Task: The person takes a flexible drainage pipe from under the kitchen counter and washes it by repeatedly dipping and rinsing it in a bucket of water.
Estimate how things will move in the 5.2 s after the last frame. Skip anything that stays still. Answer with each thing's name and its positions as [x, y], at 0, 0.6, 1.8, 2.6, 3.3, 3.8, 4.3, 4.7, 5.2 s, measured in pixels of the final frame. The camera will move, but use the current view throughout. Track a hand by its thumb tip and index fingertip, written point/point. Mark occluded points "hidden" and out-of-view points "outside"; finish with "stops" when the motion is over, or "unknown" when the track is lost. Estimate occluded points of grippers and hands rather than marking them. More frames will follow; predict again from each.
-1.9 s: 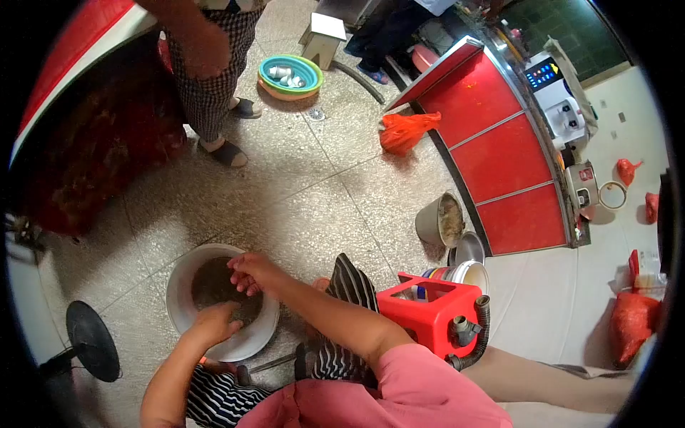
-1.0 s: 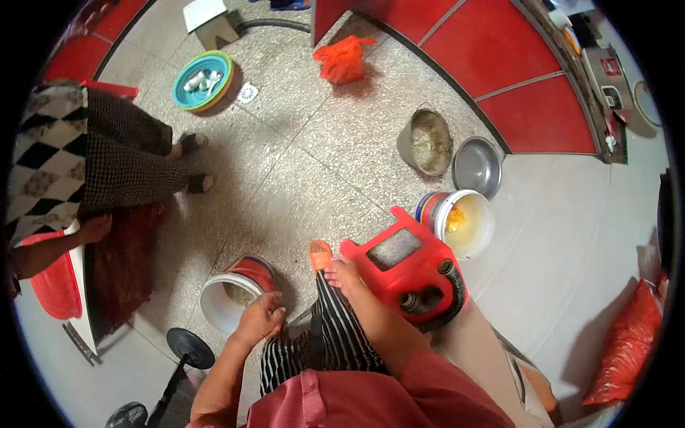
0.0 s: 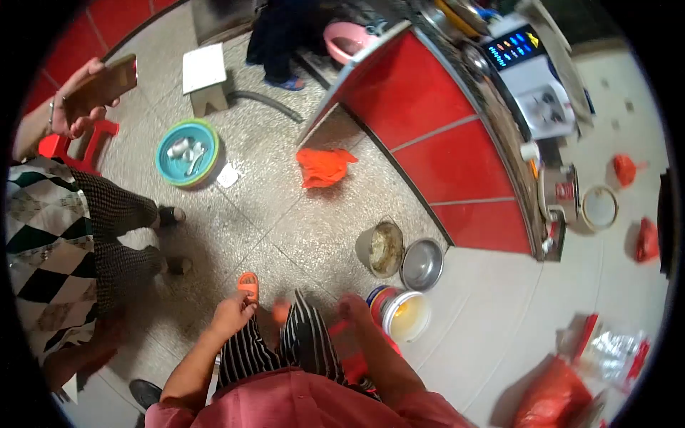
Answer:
grey corrugated drainage pipe: [265, 101] [265, 101] [265, 101] [263, 105] [286, 142] [287, 159] [278, 173] [274, 181] [285, 184]
left hand: [253, 307]/[248, 295] [304, 187]/[303, 179] [264, 147]/[265, 143] [227, 133]/[227, 132] [296, 105]/[295, 96] [303, 95]/[297, 86] [272, 181]/[267, 172] [272, 206]/[269, 202] [286, 219]/[285, 217]
right hand: [346, 300]/[338, 298] [357, 187]/[355, 190] [278, 138]/[281, 137] [275, 124]/[282, 121] [285, 158]/[284, 163] [294, 170]/[291, 177] [290, 194]/[284, 202] [291, 202]/[286, 213] [303, 206]/[295, 214]

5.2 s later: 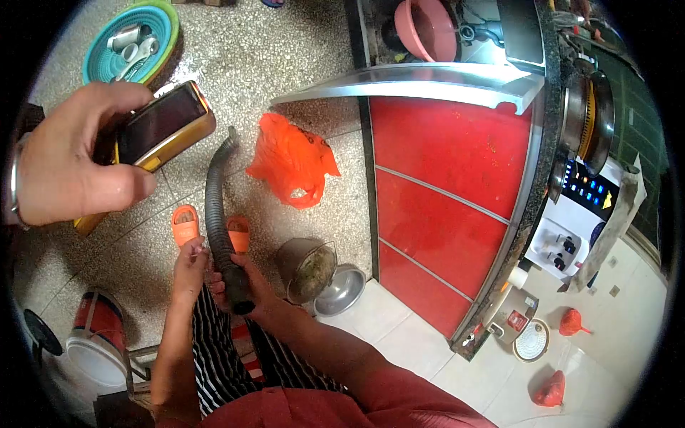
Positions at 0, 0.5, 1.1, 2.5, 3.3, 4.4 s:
grey corrugated drainage pipe: [215, 214] [196, 244] [208, 290] [299, 247] [259, 105] outside
wooden chopstick: hidden hidden hidden hidden [621, 120] outside
left hand: [203, 248]/[203, 238] [208, 256]/[212, 264] [202, 290]/[215, 296] [235, 281]/[249, 304] [221, 161]/[210, 182] [254, 49]/[248, 32]
right hand: [234, 256]/[216, 266] [231, 277]/[210, 291] [238, 329]/[218, 337] [605, 117]/[606, 112] [625, 202]/[622, 179] [380, 6]/[377, 6]

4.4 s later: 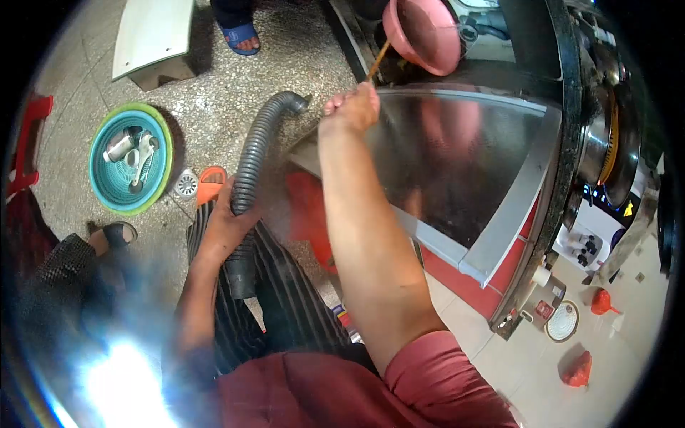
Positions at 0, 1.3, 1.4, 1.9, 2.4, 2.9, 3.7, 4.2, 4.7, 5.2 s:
grey corrugated drainage pipe: [247, 177] [324, 142] [322, 143] [322, 137] [322, 134] [321, 129] [322, 123] stops
wooden chopstick: [378, 62] hidden hidden [464, 40] [462, 53] [461, 40] [468, 41] [477, 57] [476, 63] [473, 50]
left hand: [258, 209]/[241, 177] [319, 180]/[307, 150] [318, 181]/[308, 151] [317, 175]/[307, 146] [319, 169]/[307, 141] [317, 164]/[306, 136] [319, 157]/[306, 130] [317, 159]/[308, 130] [315, 158]/[306, 128] [316, 155]/[306, 125]
right hand: [361, 87]/[358, 85] [466, 51]/[465, 52] [465, 51]/[465, 53] [462, 49]/[459, 52] [459, 64]/[455, 69] [459, 55]/[457, 59] [467, 47]/[465, 48] [474, 62]/[472, 65] [474, 72]/[474, 79] [471, 58]/[473, 63]

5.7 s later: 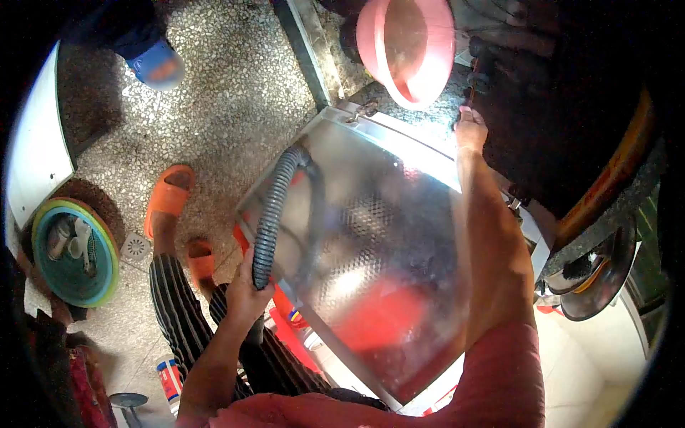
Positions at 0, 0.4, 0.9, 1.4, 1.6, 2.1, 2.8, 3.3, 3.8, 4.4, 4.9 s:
grey corrugated drainage pipe: [267, 230] [266, 233] [265, 235] [261, 244] [273, 193] [243, 364] [267, 427] [266, 420] [277, 415] [280, 409] outside
wooden chopstick: [472, 90] [454, 95] [426, 103] [391, 116] [363, 159] [259, 329] outside hidden hidden hidden hidden
left hand: [268, 280]/[250, 244] [270, 284]/[251, 247] [268, 285]/[251, 247] [260, 289]/[245, 257] [256, 300]/[246, 278] [256, 374]/[240, 360] outside/[258, 426] [278, 425]/[254, 419] [290, 420]/[267, 416] [292, 414]/[270, 409] outside
right hand: [464, 107]/[462, 110] [480, 117]/[476, 122] [478, 118]/[476, 124] [370, 114]/[356, 118] [250, 154]/[236, 154] [251, 359]/[241, 353] outside [478, 333]/[482, 327] [488, 292]/[491, 285] [494, 295]/[500, 291] [430, 355]/[436, 352]

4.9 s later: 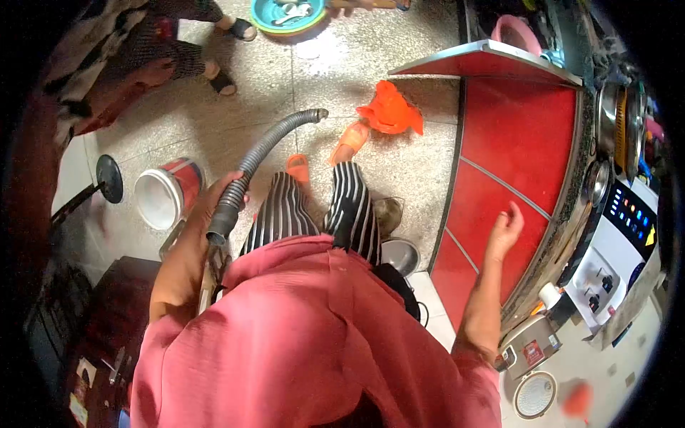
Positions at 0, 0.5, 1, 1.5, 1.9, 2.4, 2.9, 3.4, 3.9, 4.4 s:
grey corrugated drainage pipe: [255, 158] [194, 239] [176, 314] [160, 320] [132, 303] [104, 259] [148, 231] [278, 300] [306, 265] [311, 268]
left hand: [239, 171]/[245, 177] [190, 263]/[206, 264] [190, 339]/[197, 332] [174, 343]/[179, 338] [139, 330]/[146, 323] [100, 296]/[108, 280] [117, 260]/[129, 234] [255, 303]/[276, 291] [291, 259]/[308, 263] [298, 261]/[314, 267]
right hand: [505, 213]/[513, 204] [378, 142]/[376, 134] [212, 191]/[213, 184] [159, 230]/[161, 222] [134, 210]/[137, 203] [149, 224]/[152, 217] [160, 262]/[162, 254] [268, 299]/[271, 287] [247, 276]/[248, 269] [251, 279]/[253, 273]

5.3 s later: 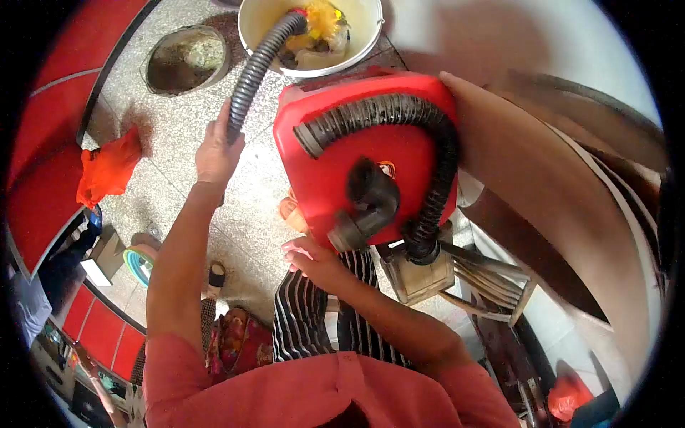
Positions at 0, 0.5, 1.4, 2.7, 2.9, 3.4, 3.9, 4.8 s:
grey corrugated drainage pipe: [241, 98] [233, 100] [236, 102] [236, 101] [228, 113] [217, 116] [214, 99] [267, 97]
left hand: [241, 139]/[227, 102] [234, 131]/[221, 92] [236, 128]/[228, 90] [237, 143]/[224, 103] [235, 136]/[217, 106] [197, 114]/[230, 117] [191, 97]/[228, 87] [284, 92]/[329, 99]
right hand: [293, 257]/[285, 249] [283, 253]/[278, 246] [275, 258]/[272, 253] [280, 267]/[276, 262] [280, 266]/[276, 260] [266, 267]/[258, 260] [265, 263]/[260, 251] [314, 153]/[270, 155]

